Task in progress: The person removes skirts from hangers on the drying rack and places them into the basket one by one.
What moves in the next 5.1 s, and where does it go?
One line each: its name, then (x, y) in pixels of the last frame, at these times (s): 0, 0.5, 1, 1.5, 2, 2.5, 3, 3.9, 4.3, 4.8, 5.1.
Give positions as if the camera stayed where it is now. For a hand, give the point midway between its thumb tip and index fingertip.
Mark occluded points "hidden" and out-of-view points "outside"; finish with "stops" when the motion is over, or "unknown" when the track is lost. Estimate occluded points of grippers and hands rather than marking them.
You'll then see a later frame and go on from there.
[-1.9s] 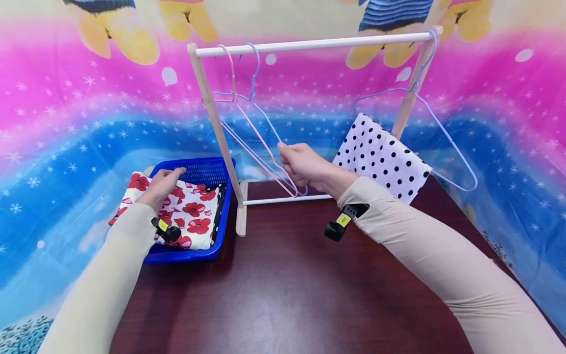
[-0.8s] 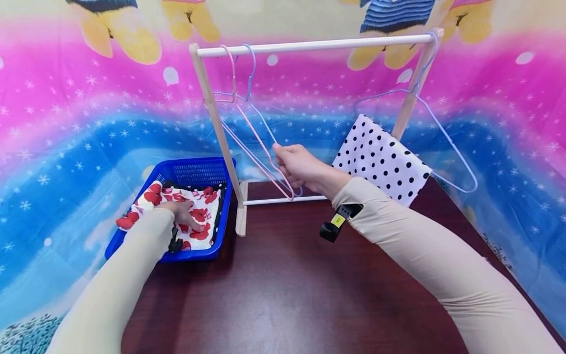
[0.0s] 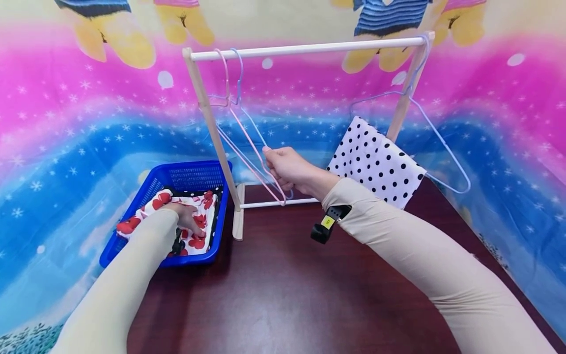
white skirt with red flowers: (181, 217) (180, 218) (180, 220) (162, 221) stops
left hand: (204, 222) (200, 215) (197, 198) (205, 186) (214, 183) (224, 188) (230, 191) (250, 208) (266, 217) (283, 222) (294, 222)
right hand: (271, 158) (268, 159) (268, 164) (269, 165) (269, 166) (285, 165) (292, 173) (307, 194) (317, 200) (329, 202) (340, 203)

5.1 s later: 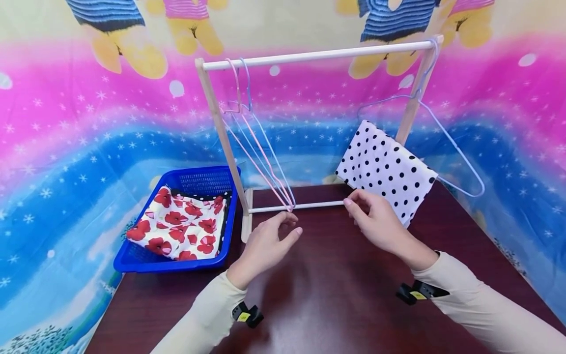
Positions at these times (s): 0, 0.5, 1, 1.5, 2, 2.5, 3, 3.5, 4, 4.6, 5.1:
light blue wire hanger: (421, 129) (421, 129) (421, 129) (421, 129) (421, 129) (417, 127) (415, 127) (407, 128) (399, 129) (381, 130) (380, 130)
white skirt with black polka dots: (386, 172) (386, 172) (386, 172) (386, 172) (386, 172) (383, 174) (380, 174) (373, 175) (365, 175) (346, 176) (346, 175)
left hand: (302, 226) (315, 227) (324, 225) (334, 221) (342, 220) (351, 213) (356, 207) (351, 208) stops
right hand: (349, 206) (361, 203) (385, 186) (434, 146) (458, 127) (447, 130) (441, 135) (432, 138) (424, 140) (412, 145) (415, 149)

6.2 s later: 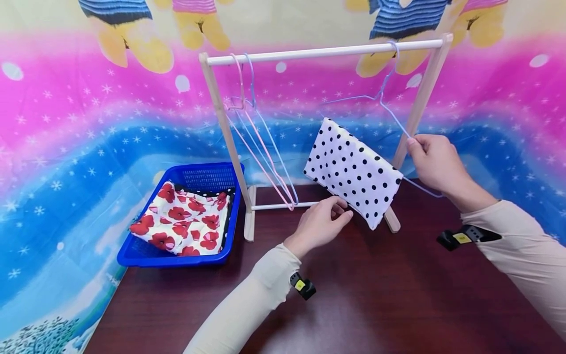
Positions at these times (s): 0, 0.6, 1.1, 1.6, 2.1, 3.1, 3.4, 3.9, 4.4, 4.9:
light blue wire hanger: (383, 129) (369, 130) (364, 130) (357, 129) (352, 129) (347, 130) stops
white skirt with black polka dots: (353, 172) (339, 173) (336, 173) (327, 171) (323, 170) (319, 171) (319, 171) (319, 171) (314, 171) (309, 171)
left hand: (353, 211) (349, 213) (346, 214) (344, 215) (339, 215) (319, 204) (322, 203) (318, 203) (308, 198) (304, 187)
right hand: (410, 145) (399, 151) (398, 152) (390, 154) (384, 155) (379, 157) stops

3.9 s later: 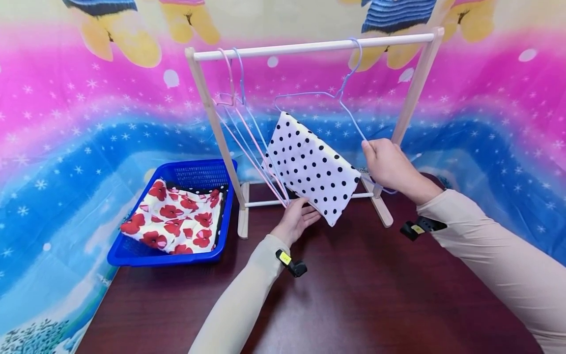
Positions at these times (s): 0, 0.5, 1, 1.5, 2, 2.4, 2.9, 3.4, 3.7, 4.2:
white skirt with black polka dots: (311, 167) (307, 167) (302, 167) (299, 164) (298, 169) (299, 174) (306, 184) (309, 187) (307, 188) (307, 191)
left hand: (312, 198) (301, 195) (297, 183) (294, 179) (293, 183) (296, 194) (308, 206) (312, 211) (310, 212) (307, 216)

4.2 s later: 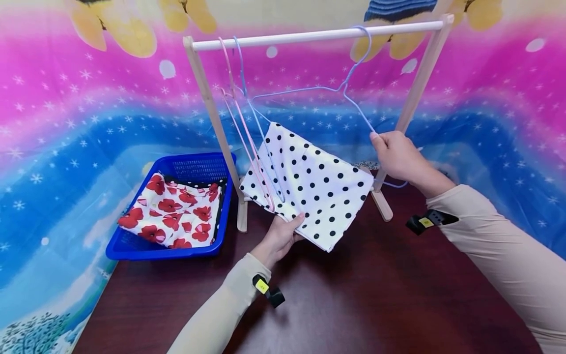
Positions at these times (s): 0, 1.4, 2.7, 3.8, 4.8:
white skirt with black polka dots: (307, 186) (304, 189) (307, 198) (303, 199) (302, 201)
left hand: (307, 211) (300, 216) (305, 225) (297, 226) (291, 228)

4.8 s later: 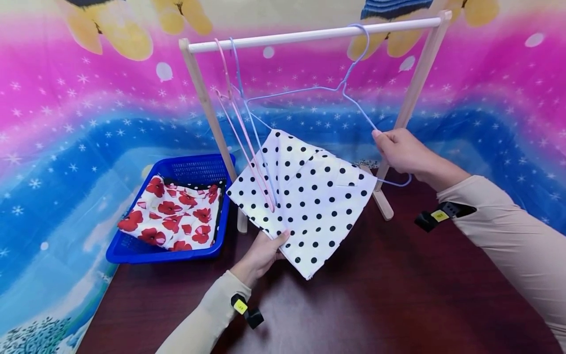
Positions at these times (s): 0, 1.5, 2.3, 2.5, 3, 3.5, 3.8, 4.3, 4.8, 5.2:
white skirt with black polka dots: (302, 201) (303, 207) (309, 211) stops
left hand: (291, 228) (295, 237) (302, 243) (304, 245) (301, 244) (295, 242) (291, 242) (287, 244) (286, 244) (289, 249)

